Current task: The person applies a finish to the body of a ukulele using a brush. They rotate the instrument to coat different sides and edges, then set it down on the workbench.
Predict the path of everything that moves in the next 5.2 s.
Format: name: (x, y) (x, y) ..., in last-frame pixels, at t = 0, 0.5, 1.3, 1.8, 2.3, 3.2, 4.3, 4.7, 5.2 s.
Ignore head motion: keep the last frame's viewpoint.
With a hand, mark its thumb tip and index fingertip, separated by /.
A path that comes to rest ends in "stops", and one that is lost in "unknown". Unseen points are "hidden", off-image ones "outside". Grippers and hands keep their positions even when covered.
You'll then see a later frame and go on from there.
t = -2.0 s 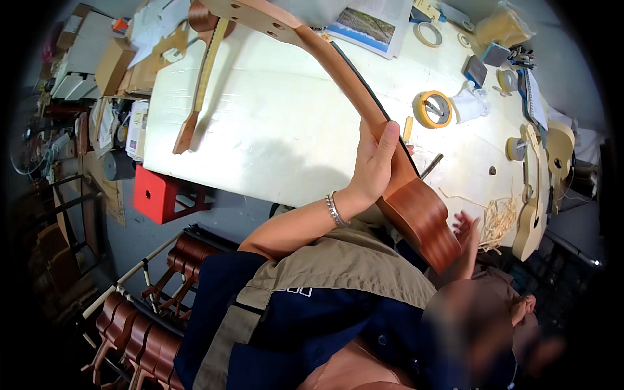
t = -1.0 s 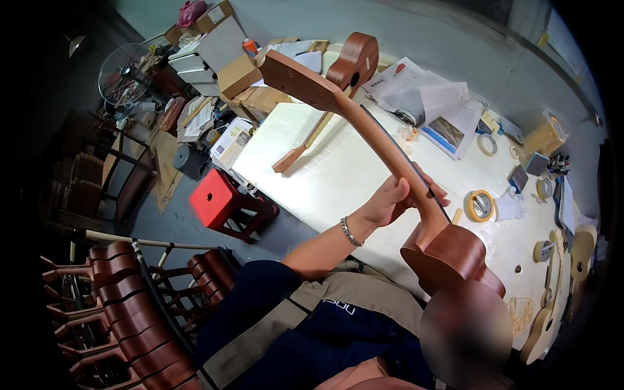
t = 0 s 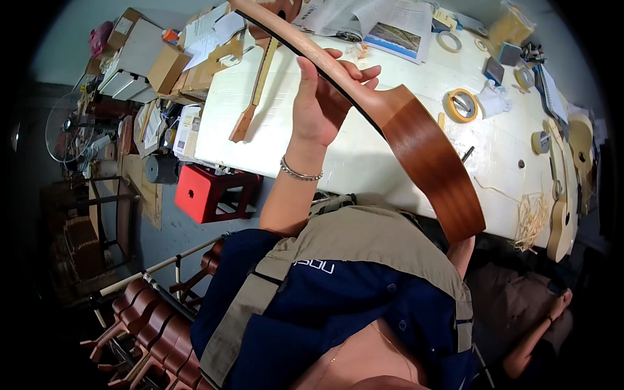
brown wooden ukulele: (400, 122) (392, 139) (391, 127) (381, 120) (380, 144) (344, 103) (350, 313) (324, 331) (341, 321)
left hand: (291, 61)/(338, 50) (278, 87)/(343, 85) (276, 63)/(333, 58) (280, 53)/(330, 55) (338, 57)/(357, 56) (347, 35)/(340, 25) (383, 320)/(403, 314) (341, 346)/(356, 343) (332, 331)/(342, 334)
right hand: (469, 191)/(455, 182) (454, 189)/(440, 183) (443, 210)/(431, 210) (438, 213)/(427, 214) (446, 180)/(436, 182) unknown

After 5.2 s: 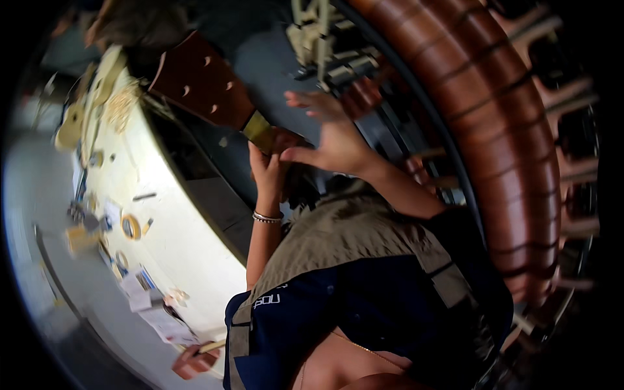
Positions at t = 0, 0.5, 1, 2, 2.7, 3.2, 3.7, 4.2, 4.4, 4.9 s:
brown wooden ukulele: (273, 141) (337, 154) (383, 153) (391, 146) (391, 146) (391, 146) (391, 146) hidden hidden hidden
brown wooden ukulele: (367, 99) (367, 99) (367, 99) (367, 99) (374, 99) (369, 102) (303, 173) (182, 263) (194, 308) (243, 337)
left hand: (279, 141)/(272, 129) (328, 173)/(325, 157) (290, 229)/(285, 226) (301, 222)/(298, 220) (305, 228)/(304, 229) (310, 223)/(309, 223) (300, 167)/(281, 144) (166, 321)/(175, 322) (204, 362)/(210, 360) (307, 354)/(294, 354)
right hand: (299, 149)/(301, 106) (337, 154)/(344, 156) (400, 160)/(419, 157) (404, 129)/(401, 135) (391, 70)/(400, 74) (370, 84)/(378, 88) (267, 153)/(265, 137) (192, 125)/(187, 137) (146, 197)/(148, 213) (144, 288)/(159, 302)

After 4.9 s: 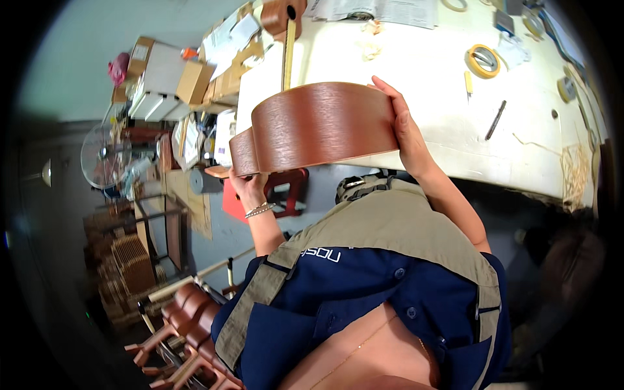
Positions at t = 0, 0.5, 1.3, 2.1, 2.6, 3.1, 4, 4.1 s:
brown wooden ukulele: (278, 136) (295, 138) (300, 127) (320, 151) (336, 138) (329, 140) (327, 114) (328, 114)
small blade with yellow taped handle: (468, 85) (468, 85) (468, 85) (469, 91) (470, 94) (473, 95) (355, 68) (358, 68)
left hand: (232, 161)/(239, 146) (228, 164)/(235, 151) (241, 141)/(252, 124) (250, 129)/(260, 116) (261, 107)/(268, 90) (258, 109)/(263, 91) (291, 29)/(308, 21) (292, 28)/(309, 20)
right hand: (408, 111)/(376, 81) (418, 95)/(402, 90) (441, 102)/(411, 104) (434, 133)/(421, 143) (476, 89)/(466, 83) (476, 94)/(477, 90) (380, 76)/(359, 62) (380, 76)/(361, 62)

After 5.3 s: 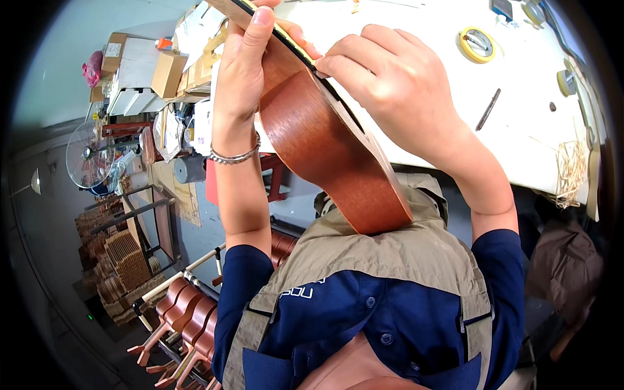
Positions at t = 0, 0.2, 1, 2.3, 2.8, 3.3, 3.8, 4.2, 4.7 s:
brown wooden ukulele: (302, 109) (300, 111) (302, 106) (299, 107) (301, 108) (295, 116) (295, 116) (289, 114) (281, 122)
small blade with yellow taped handle: (322, 72) (316, 68) hidden hidden (429, 87) (373, 91) (366, 89) (422, 94) (420, 62)
left hand: (254, 12)/(286, 2) (251, 12)/(281, 2) (252, 10)/(289, 2) (247, 12)/(281, 3) (234, 17)/(278, 4) (224, 20)/(271, 3) (225, 22)/(275, 4) (209, 33)/(253, 11) (148, 127)/(170, 59)
right hand: (348, 76)/(348, 69) (348, 73)/(340, 63) (371, 107)/(364, 96) (385, 83)/(386, 72) (425, 73)/(393, 47) (346, 93)/(341, 72) (338, 95)/(339, 83) (397, 102)/(398, 95) (421, 110)/(403, 116)

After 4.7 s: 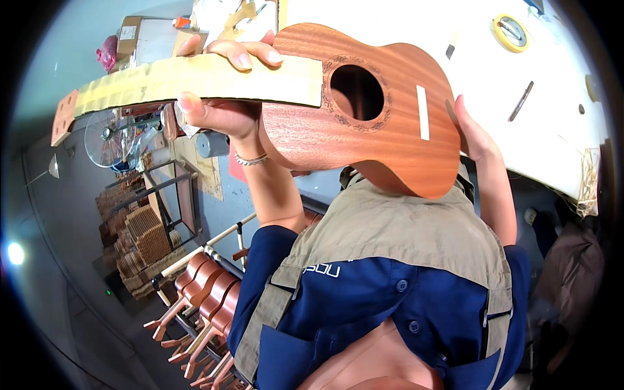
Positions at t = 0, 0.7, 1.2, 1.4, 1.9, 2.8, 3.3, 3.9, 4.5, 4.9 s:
brown wooden ukulele: (312, 97) (326, 72) (314, 90) (311, 98) (306, 110) (343, 82) (356, 35) (370, 18) (409, 37) (420, 47)
brown fine-line marker pen: (521, 101) (521, 101) (521, 101) (521, 101) (521, 101) (531, 91) (487, 88) (476, 119) (493, 163) (477, 147)
left hand: (166, 105)/(188, 33) (227, 111)/(240, 64) (225, 123)/(240, 90) (225, 130)/(240, 104) (233, 135)/(243, 118) (309, 121)/(323, 111) (347, 86)/(362, 74) (366, 71)/(362, 64) (447, 89)/(438, 84) (434, 120)/(425, 93)
right hand: (456, 94)/(436, 98) (441, 115)/(453, 82) (435, 119)/(451, 82) (431, 120)/(450, 81) (420, 123)/(437, 77) (515, 93)/(529, 86) (482, 87)/(483, 79) (469, 106)/(465, 102) (493, 145)/(479, 140) (472, 130)/(458, 142)

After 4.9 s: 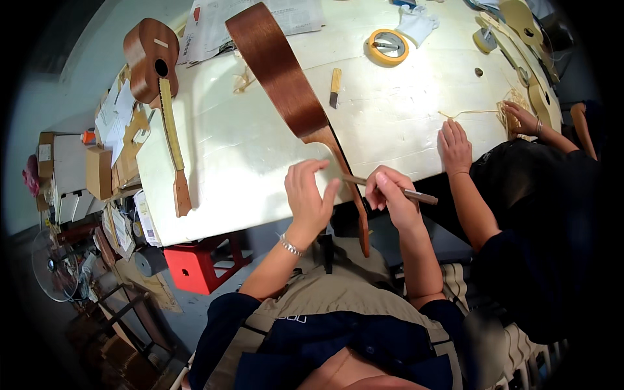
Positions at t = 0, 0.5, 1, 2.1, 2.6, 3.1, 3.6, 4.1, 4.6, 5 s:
brown fine-line marker pen: (390, 189) (344, 183) (354, 77) (319, 32) (318, 30) (319, 31) (324, 37) stops
left hand: (339, 179)/(321, 157) (298, 205)/(278, 191) (254, 3)/(241, 8) unknown
right hand: (378, 174)/(370, 191) (348, 185)/(335, 202) (344, 77)/(342, 64) (308, 42)/(303, 34) (306, 41)/(301, 34) (306, 42)/(302, 35) (312, 47)/(308, 41) (310, 45)/(306, 38) (308, 43)/(304, 37) (311, 48)/(307, 41)

